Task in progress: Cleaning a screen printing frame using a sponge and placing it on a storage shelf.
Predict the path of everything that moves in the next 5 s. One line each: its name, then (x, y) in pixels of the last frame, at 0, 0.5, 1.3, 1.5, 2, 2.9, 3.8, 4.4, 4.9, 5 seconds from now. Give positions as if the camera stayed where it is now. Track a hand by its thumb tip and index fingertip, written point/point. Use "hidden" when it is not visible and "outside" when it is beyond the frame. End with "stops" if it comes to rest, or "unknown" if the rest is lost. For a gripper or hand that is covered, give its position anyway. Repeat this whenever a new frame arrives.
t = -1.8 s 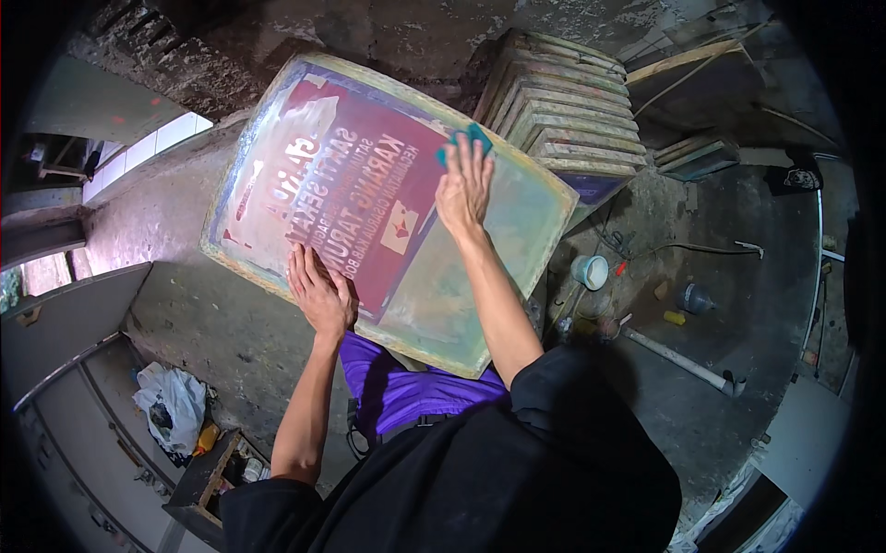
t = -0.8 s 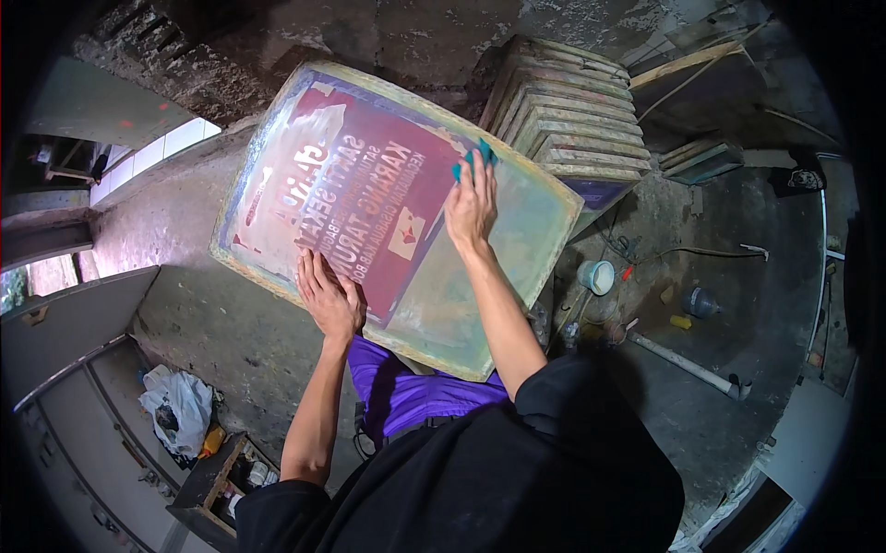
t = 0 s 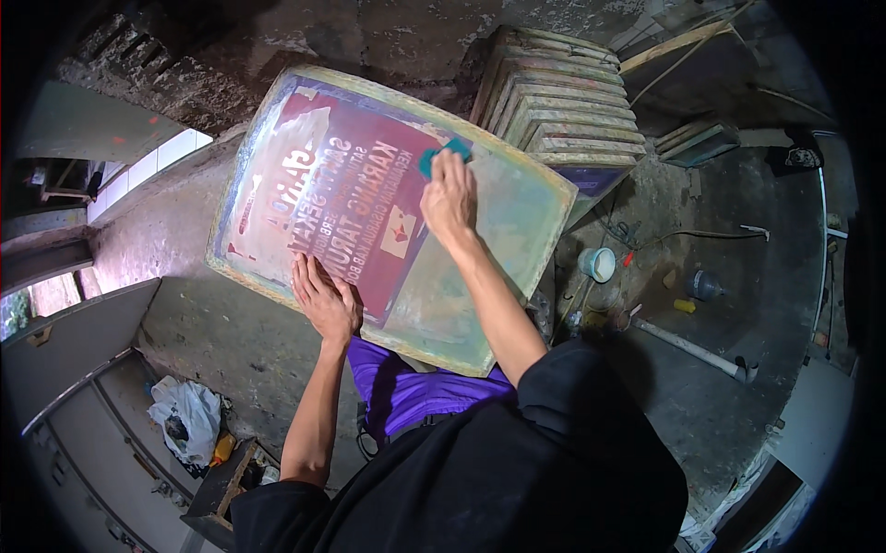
teal cleaning cloth: (446, 155) (463, 145) (427, 145) (453, 136) (411, 159) (428, 165) (448, 151) (430, 179) (432, 164) (452, 136)
right hand: (443, 177)/(449, 151) (450, 170)/(457, 142) (418, 171)/(421, 144) (429, 165)/(433, 137) (407, 176)/(415, 148) (415, 180)/(435, 152) (425, 180)/(443, 154) (422, 192)/(438, 165) (420, 187)/(436, 159) (429, 160)/(447, 135)

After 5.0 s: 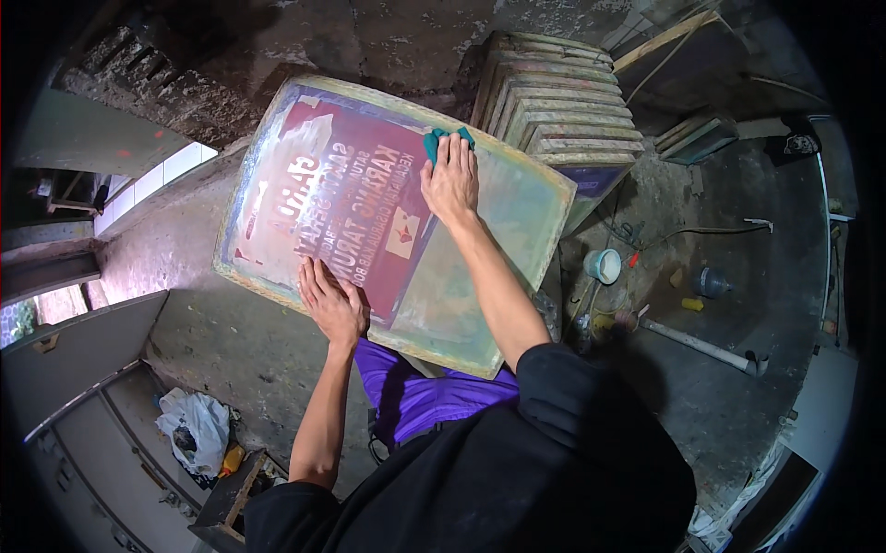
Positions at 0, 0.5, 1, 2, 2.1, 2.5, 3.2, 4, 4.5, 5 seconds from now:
teal cleaning cloth: (446, 141) (422, 162) (408, 169) (438, 135) (413, 164) (420, 163) (403, 234) (396, 253) stops
right hand: (425, 165)/(441, 140) (408, 180)/(425, 154) (397, 193)/(412, 161) (416, 167)/(432, 139) (405, 180)/(420, 151) (406, 191)/(420, 161) (401, 225)/(403, 211) (425, 171)/(428, 164) (430, 182)/(431, 181) (420, 196)/(423, 194)

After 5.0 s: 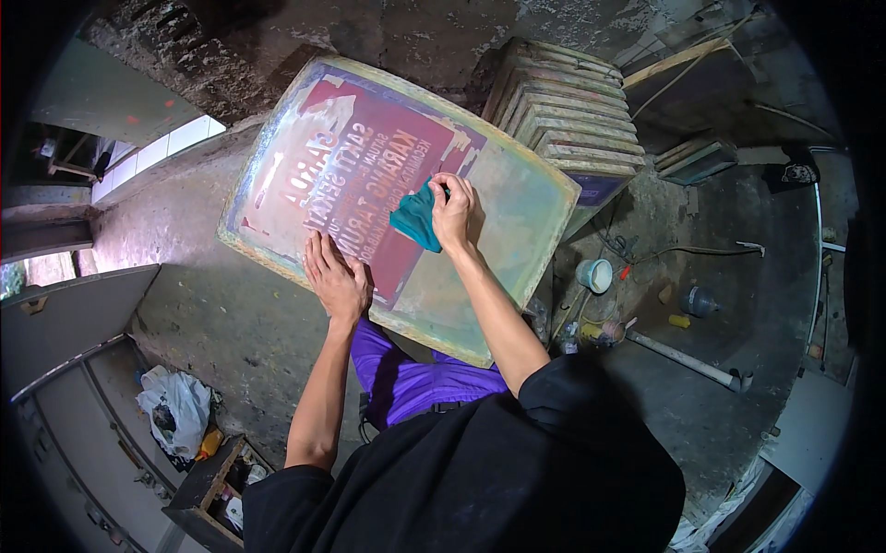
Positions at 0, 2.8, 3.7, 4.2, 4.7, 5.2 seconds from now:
right hand: (435, 183)/(437, 183) (446, 179)/(444, 178) (435, 187)/(437, 185) (487, 183)/(487, 186) (479, 189)/(478, 184) (467, 165)/(462, 145)

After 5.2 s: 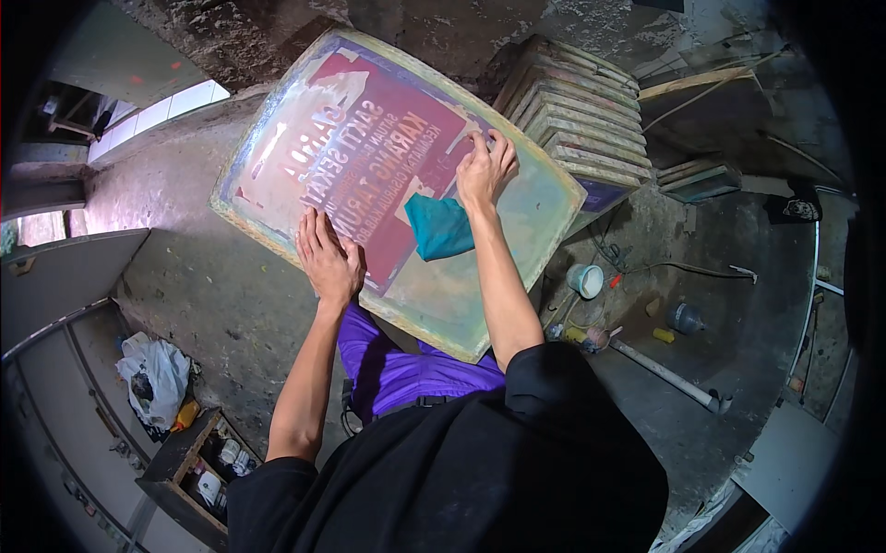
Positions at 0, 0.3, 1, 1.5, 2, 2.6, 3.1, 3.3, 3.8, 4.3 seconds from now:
teal cleaning cloth: (438, 227) (438, 227) (436, 230) (435, 194) (414, 202) (569, 192) (407, 293) (536, 242) (491, 287) (529, 259)
right hand: (474, 156)/(471, 136) (471, 156)/(469, 145) (421, 250)/(411, 224) (431, 201)/(421, 169) (406, 221)/(398, 186) (549, 190)/(560, 172) (410, 302)/(398, 274) (480, 264)/(494, 236) (472, 291)/(491, 262) (492, 270)/(511, 245)

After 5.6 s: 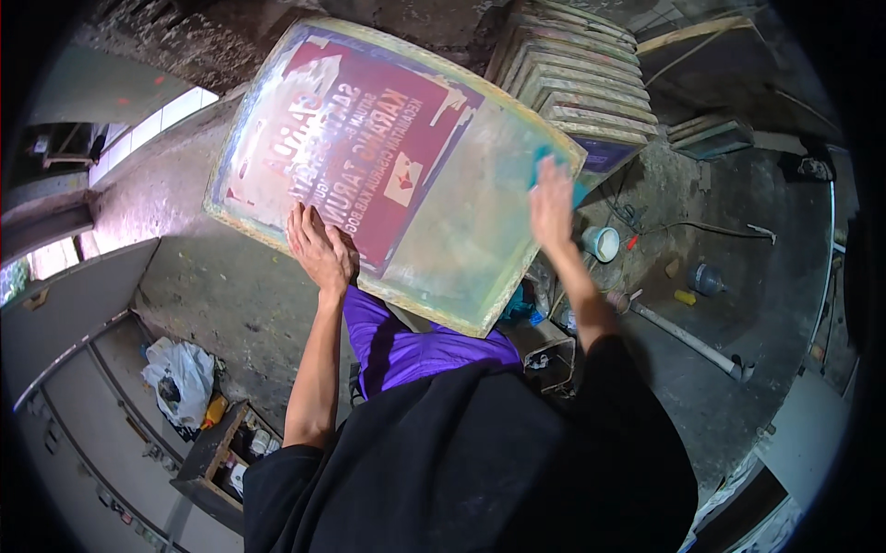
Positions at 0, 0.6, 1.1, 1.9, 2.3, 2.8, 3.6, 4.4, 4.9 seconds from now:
teal cleaning cloth: (556, 177) (509, 112) (408, 221) (420, 203) (392, 207) (376, 190) (404, 208) (407, 167) (396, 184)
left hand: (328, 223)/(307, 203) (324, 225)/(299, 207) (319, 224)/(302, 207) (399, 188)/(398, 205) (328, 162)/(339, 171) (317, 154)/(326, 161) (369, 211)/(359, 199) (328, 228)/(305, 218) (299, 215)/(273, 209)
right hand: (525, 195)/(534, 165) (471, 136)/(474, 105) (411, 213)/(392, 206) (426, 196)/(421, 183) (422, 202)/(417, 186) (407, 195)/(405, 174) (446, 202)/(444, 188) (420, 144)/(423, 131) (389, 219)/(382, 199)

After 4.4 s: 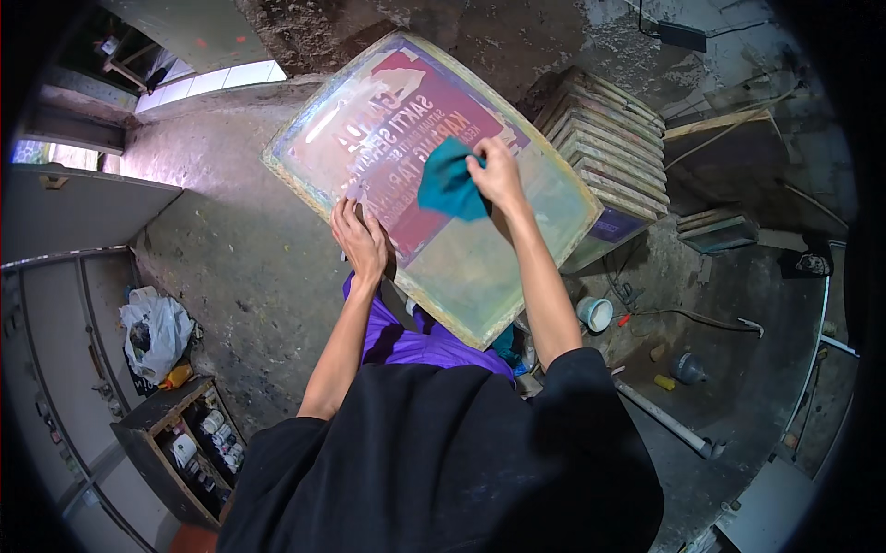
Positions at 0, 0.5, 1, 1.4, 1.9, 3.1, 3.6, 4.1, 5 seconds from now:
teal cleaning cloth: (453, 181) (439, 193) (478, 162) (515, 146) (469, 122) (393, 103) (365, 87) (426, 58) (531, 157)
screen printing frame with red lettered stencil: (433, 185) (431, 182) (424, 182) (424, 174) (419, 169) (405, 165) (407, 164) (416, 161) (429, 168)
left hand: (367, 214)/(350, 198) (345, 194)/(323, 182) (348, 200)/(316, 188) (347, 201)/(314, 191) (343, 200)/(312, 193) (354, 203)/(314, 200) (363, 205)/(315, 202) (358, 205)/(315, 200) (350, 202)/(314, 196)
right hand: (469, 165)/(474, 154) (424, 221)/(423, 203) (437, 182)/(441, 150) (474, 161)/(477, 132) (441, 142)/(434, 119) (391, 120)/(385, 94) (342, 126)/(333, 101) (398, 71)/(401, 47) (498, 167)/(515, 145)

